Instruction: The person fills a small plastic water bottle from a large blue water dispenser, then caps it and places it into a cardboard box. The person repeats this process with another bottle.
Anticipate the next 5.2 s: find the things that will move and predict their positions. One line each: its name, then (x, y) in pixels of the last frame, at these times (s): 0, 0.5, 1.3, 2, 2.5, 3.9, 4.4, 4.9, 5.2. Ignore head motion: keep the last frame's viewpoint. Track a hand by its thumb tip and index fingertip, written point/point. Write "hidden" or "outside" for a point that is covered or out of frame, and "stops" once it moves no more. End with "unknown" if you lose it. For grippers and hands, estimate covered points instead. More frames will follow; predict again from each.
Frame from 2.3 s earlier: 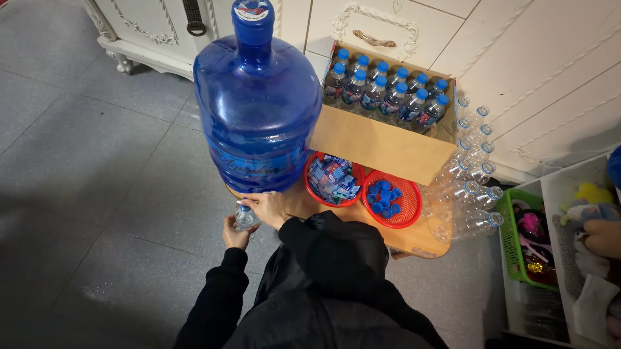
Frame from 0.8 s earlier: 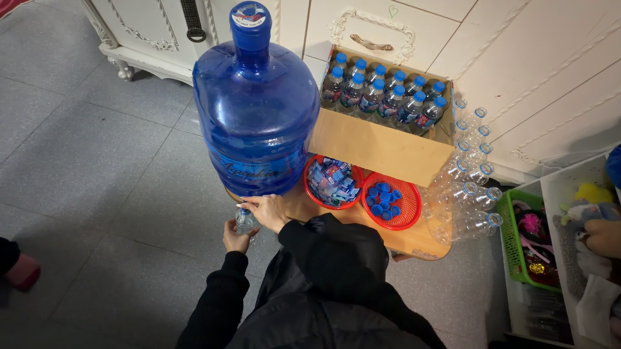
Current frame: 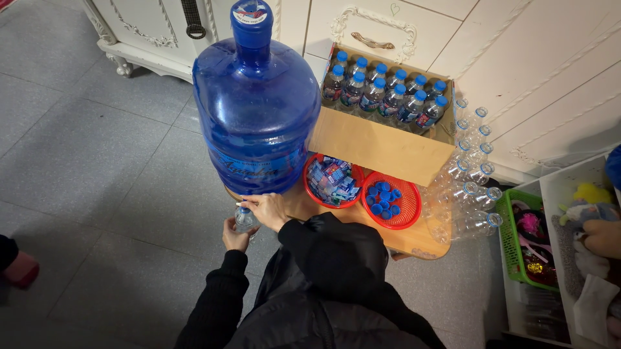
small clear plastic bottle: (244, 220) (244, 219) (245, 221) (244, 220) (245, 220) (244, 223) (243, 222) (248, 233) (269, 222)
left hand: (260, 227)/(238, 218) (260, 228)/(238, 218) (261, 228)/(238, 218) (260, 229)/(238, 219) (260, 229)/(237, 219) (261, 230)/(237, 218) (258, 227)/(236, 213) (263, 242)/(246, 229) (283, 236)/(265, 212)
right hand: (241, 203)/(239, 197) (241, 203)/(240, 197) (242, 204)/(240, 198) (241, 204)/(240, 198) (242, 204)/(241, 198) (243, 207)/(242, 200) (372, 183)/(372, 184) (375, 208)/(383, 203) (388, 194)/(391, 191)

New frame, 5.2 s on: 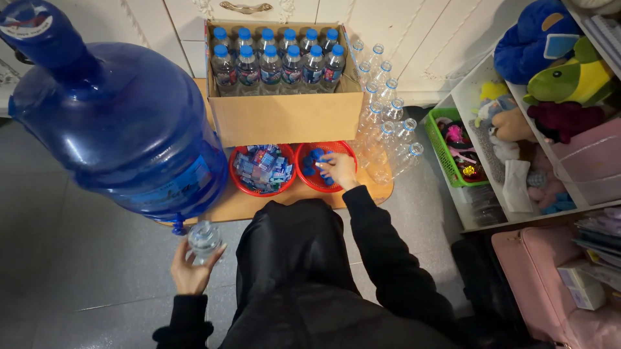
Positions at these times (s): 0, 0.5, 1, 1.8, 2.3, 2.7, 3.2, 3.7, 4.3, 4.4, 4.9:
small clear plastic bottle: (204, 242) (277, 191) (301, 190) (307, 191) (308, 189) (310, 194) (321, 216) (304, 211) (302, 223) (300, 220) (292, 206)
blue bottle cap: (321, 161) (302, 147) (313, 172) (318, 174) (321, 172) (323, 170) (338, 204) (315, 202) (310, 219) (308, 215) (290, 192)
colorful bottle label: hidden hidden hidden hidden hidden hidden hidden hidden (268, 163) (265, 157) (296, 145)
left hand: (223, 250)/(196, 233) (297, 207)/(273, 175) (317, 204)/(303, 175) (329, 205)/(314, 172) (326, 207)/(319, 177) (331, 211)/(325, 180) (333, 242)/(338, 212) (322, 224)/(311, 195) (318, 241)/(310, 206) (318, 238)/(308, 204) (317, 225)/(302, 189)
right hand: (317, 163)/(319, 159) (301, 148)/(298, 134) (316, 176)/(306, 164) (317, 190)/(325, 167) (322, 187)/(320, 160) (311, 173)/(330, 165) (331, 217)/(339, 196) (299, 172)/(315, 172) (261, 161)/(266, 159) (265, 154)/(269, 152) (304, 179)/(307, 177)

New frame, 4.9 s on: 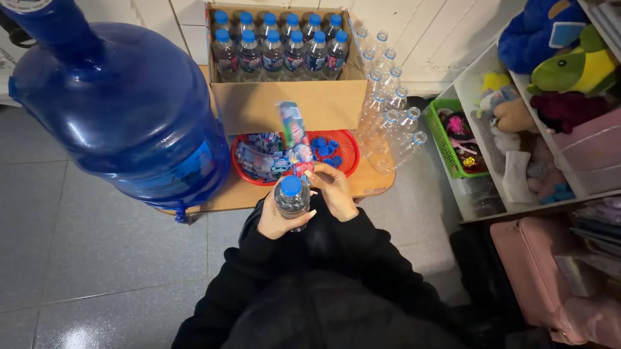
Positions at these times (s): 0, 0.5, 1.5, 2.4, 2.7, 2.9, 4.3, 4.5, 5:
small clear plastic bottle: (292, 201) (296, 201) (302, 187) (308, 192) (309, 198) (311, 198) (303, 190) (295, 189) (285, 213)
blue bottle cap: (290, 186) (295, 181) (305, 149) (315, 157) (319, 167) (325, 165) (308, 157) (295, 152) (271, 170)
colorful bottle label: (296, 139) (342, 147) (314, 191) (313, 196) (312, 202) (313, 202) (306, 195) (304, 196) (299, 221)
left hand: (317, 220)/(302, 183) (322, 219)/(308, 176) (306, 203)/(298, 173) (305, 193)/(302, 174) (306, 201)/(310, 176) (303, 200)/(304, 167) (322, 210)/(294, 181) (317, 212)/(289, 183) (299, 250)/(300, 202)
right hand: (304, 173)/(307, 171) (337, 148)/(333, 146) (325, 198)/(336, 186) (321, 193)/(323, 176) (322, 203)/(323, 182) (324, 203)/(322, 183) (313, 200)/(318, 178) (319, 197)/(323, 167) (321, 220)/(339, 195)

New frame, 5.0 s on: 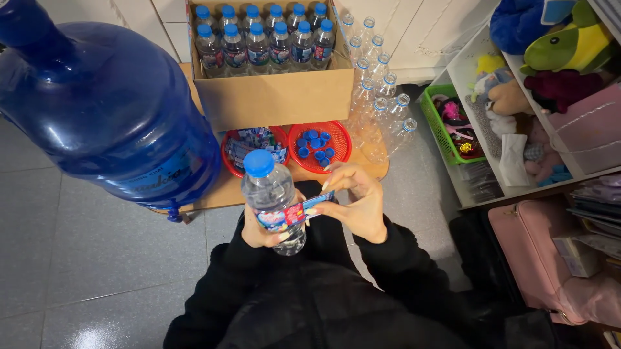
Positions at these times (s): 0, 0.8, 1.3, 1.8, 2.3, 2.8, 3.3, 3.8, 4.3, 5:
small clear plastic bottle: (275, 206) (250, 256) (252, 256) (255, 250) (263, 252) (273, 239) (308, 226) (324, 179) (330, 11) (325, 53)
blue bottle cap: (258, 163) (236, 244) (243, 251) (251, 240) (268, 244) (284, 194) (331, 179) (348, 143) outside (326, 29)
colorful bottle label: (288, 213) (278, 273) (287, 252) (281, 254) (275, 255) (269, 257) (304, 238) (318, 186) (330, 9) (326, 61)
left hand: (291, 242)/(289, 194) (280, 228)/(276, 249) (265, 244)/(291, 218) (269, 238)/(287, 220) (255, 254)/(273, 236) (286, 254)/(312, 224) (297, 263)/(327, 228) (338, 212)/(325, 161) (304, 168)/(269, 147) (293, 168)/(280, 151)
right hand: (310, 210)/(328, 185) (279, 270)/(299, 229) (280, 264)/(285, 234) (277, 266)/(292, 245) (281, 281)/(252, 199) (296, 257)/(273, 216) (340, 221)/(282, 203) (327, 152)/(328, 132) outside (322, 44)/(331, 36)

